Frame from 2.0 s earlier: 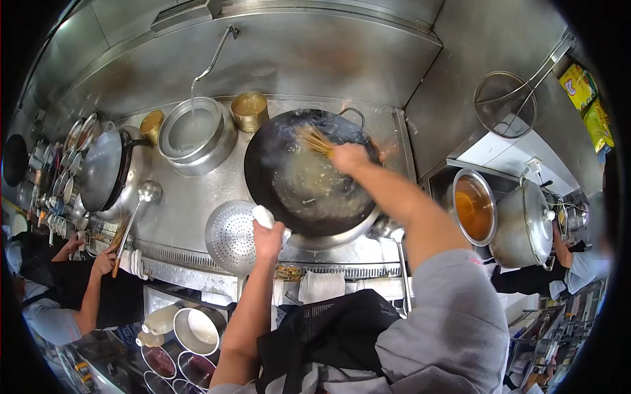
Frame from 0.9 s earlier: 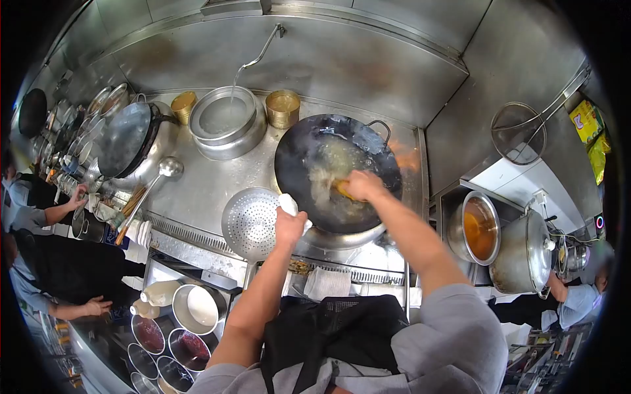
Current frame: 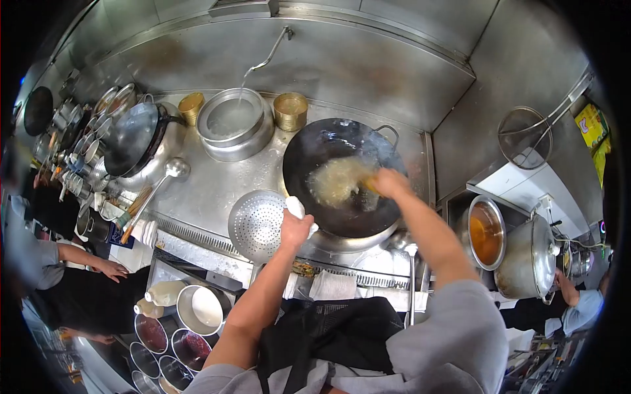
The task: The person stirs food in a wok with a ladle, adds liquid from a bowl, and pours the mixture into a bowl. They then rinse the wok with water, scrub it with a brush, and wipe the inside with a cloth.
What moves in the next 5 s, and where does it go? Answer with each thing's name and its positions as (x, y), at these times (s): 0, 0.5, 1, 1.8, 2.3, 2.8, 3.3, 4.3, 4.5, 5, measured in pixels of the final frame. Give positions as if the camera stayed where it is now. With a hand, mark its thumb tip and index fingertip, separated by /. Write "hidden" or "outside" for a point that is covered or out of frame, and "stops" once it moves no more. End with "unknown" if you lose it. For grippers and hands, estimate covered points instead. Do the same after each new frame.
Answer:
bamboo wok brush: (367, 183) (385, 170) (323, 157) (387, 208) (349, 216) (433, 255) (429, 239) (405, 279) (398, 276) (398, 276)
folded white cloth: (297, 209) (296, 209) (296, 210) (301, 215) (302, 217) (290, 213) (334, 233) (311, 242) (335, 238) (278, 279)
long steel ladle: (412, 268) (412, 268) (412, 268) (412, 268) (412, 268) (412, 268) (412, 268) (412, 268) (468, 308) (450, 299)
left hand: (309, 215)/(292, 209) (309, 215)/(296, 209) (311, 213)/(302, 210) (314, 219)/(304, 211) (314, 219)/(310, 214) (301, 222)/(296, 210) (344, 240)/(325, 229) (320, 234)/(315, 238) (342, 229)/(335, 236) (282, 282)/(273, 268)
right hand: (369, 181)/(372, 179) (386, 178)/(392, 176) (326, 173)/(333, 164) (397, 207)/(400, 200) (364, 219)/(364, 207) (444, 267)/(446, 258) (440, 251)/(438, 244) (418, 288)/(418, 274) (409, 300)/(416, 283) (423, 328)/(425, 325)

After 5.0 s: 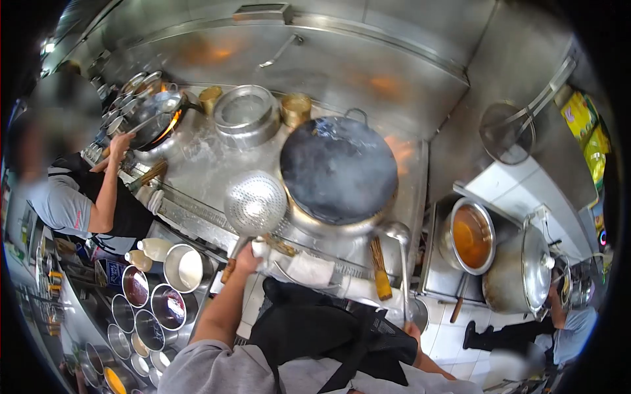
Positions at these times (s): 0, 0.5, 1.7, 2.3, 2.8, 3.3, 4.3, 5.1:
bamboo wok brush: (381, 269) (381, 269) (381, 269) (381, 269) (381, 269) (381, 269) (381, 269) (390, 228)
folded white cloth: (259, 251) (247, 247) (247, 247) (247, 247) (247, 247) (245, 246) (298, 228) (277, 176)
long steel ladle: (404, 266) (288, 118) (372, 123) (250, 106) (223, 114) (300, 127) (407, 256) (320, 185)
left hand: (263, 255)/(257, 241) (204, 298)/(215, 296) (129, 269)/(150, 250) (186, 293)/(192, 277) (193, 315)/(200, 304) (251, 253)/(239, 236) (293, 210)/(299, 217) (287, 176)/(271, 172)
right hand: (399, 328)/(402, 326) (291, 160)/(302, 141) (348, 140)/(361, 132) (259, 143)/(262, 121) (228, 113)/(229, 115) (330, 145)/(333, 139) (390, 299)/(402, 286) (381, 248)/(392, 229)

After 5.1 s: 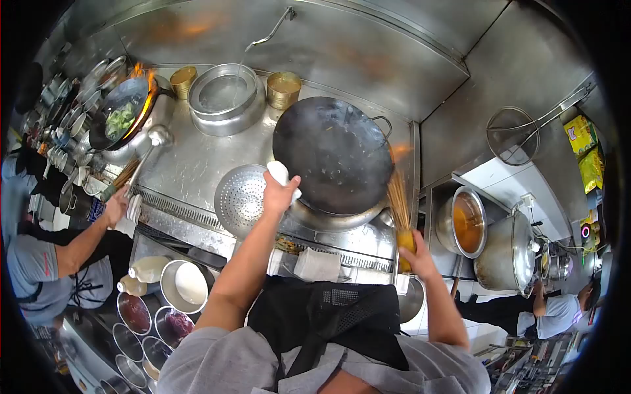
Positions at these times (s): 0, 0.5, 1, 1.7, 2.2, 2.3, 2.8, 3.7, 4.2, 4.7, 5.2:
bamboo wok brush: (402, 225) (308, 154) (336, 193) (347, 140) (342, 165) (328, 143) (322, 141) (362, 159) (386, 167) (331, 131) (338, 136)
left hand: (294, 175)/(273, 170) (294, 183)/(274, 176) (297, 187)/(276, 179) (297, 188)/(279, 180) (298, 189)/(278, 181) (297, 188)/(278, 180) (294, 187)/(278, 178) (295, 187)/(281, 177) (295, 187)/(281, 179) (300, 188)/(280, 181) (301, 191)/(281, 182)
right hand: (399, 248)/(406, 227) (316, 161)/(321, 152) (347, 190)/(345, 179) (354, 156)/(357, 151) (353, 172)/(353, 164) (337, 158)/(340, 152) (330, 156)/(334, 151) (369, 165)/(370, 159) (388, 170)/(389, 166) (327, 146)/(336, 137) (346, 153)/(352, 149)

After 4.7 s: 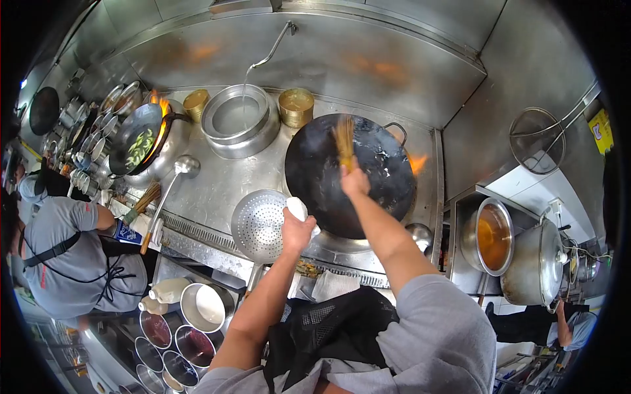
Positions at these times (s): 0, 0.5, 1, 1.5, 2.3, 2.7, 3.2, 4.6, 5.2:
large black wok: (350, 176) (351, 176) (348, 175) (348, 174) (353, 178) (354, 177) (354, 177) (364, 186) (351, 174)
bamboo wok brush: (346, 149) (354, 155) (345, 166) (341, 175) (405, 171) (367, 215) (345, 221) (460, 254) (319, 176)
folded white cloth: (298, 210) (301, 211) (299, 211) (296, 208) (302, 213) (304, 216) (303, 213) (298, 235) (329, 231)
left hand: (312, 215)/(292, 208) (313, 218)/(294, 209) (313, 216)/(294, 208) (310, 214)/(292, 207) (314, 219)/(297, 209) (318, 220)/(301, 210) (318, 219)/(314, 213) (313, 247)/(300, 227) (341, 230)/(336, 231)
right hand: (341, 167)/(350, 156) (361, 174)/(367, 168) (351, 181)/(356, 175) (348, 188)/(352, 179) (397, 179)/(403, 176) (377, 215)/(375, 206) (360, 217)/(363, 208) (439, 229)/(432, 227) (334, 186)/(340, 173)

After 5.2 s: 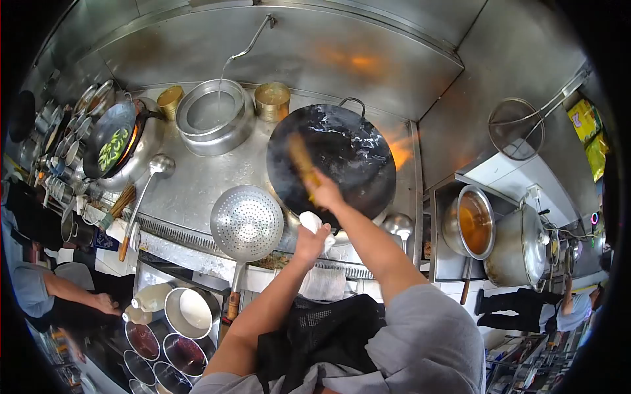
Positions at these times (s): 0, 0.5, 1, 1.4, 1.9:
bamboo wok brush: (305, 165) (367, 137) (449, 135) (382, 263) (412, 288)
folded white cloth: (313, 224) (314, 225) (297, 248) (275, 275) (307, 306)
left hand: (325, 222)/(319, 223) (324, 223)/(318, 224) (304, 246)/(297, 236) (276, 284)/(269, 262) (333, 388)/(345, 387)
right hand: (315, 178)/(320, 165) (366, 148)/(374, 148) (442, 151)/(450, 145) (384, 266)/(392, 259) (363, 318)/(362, 314)

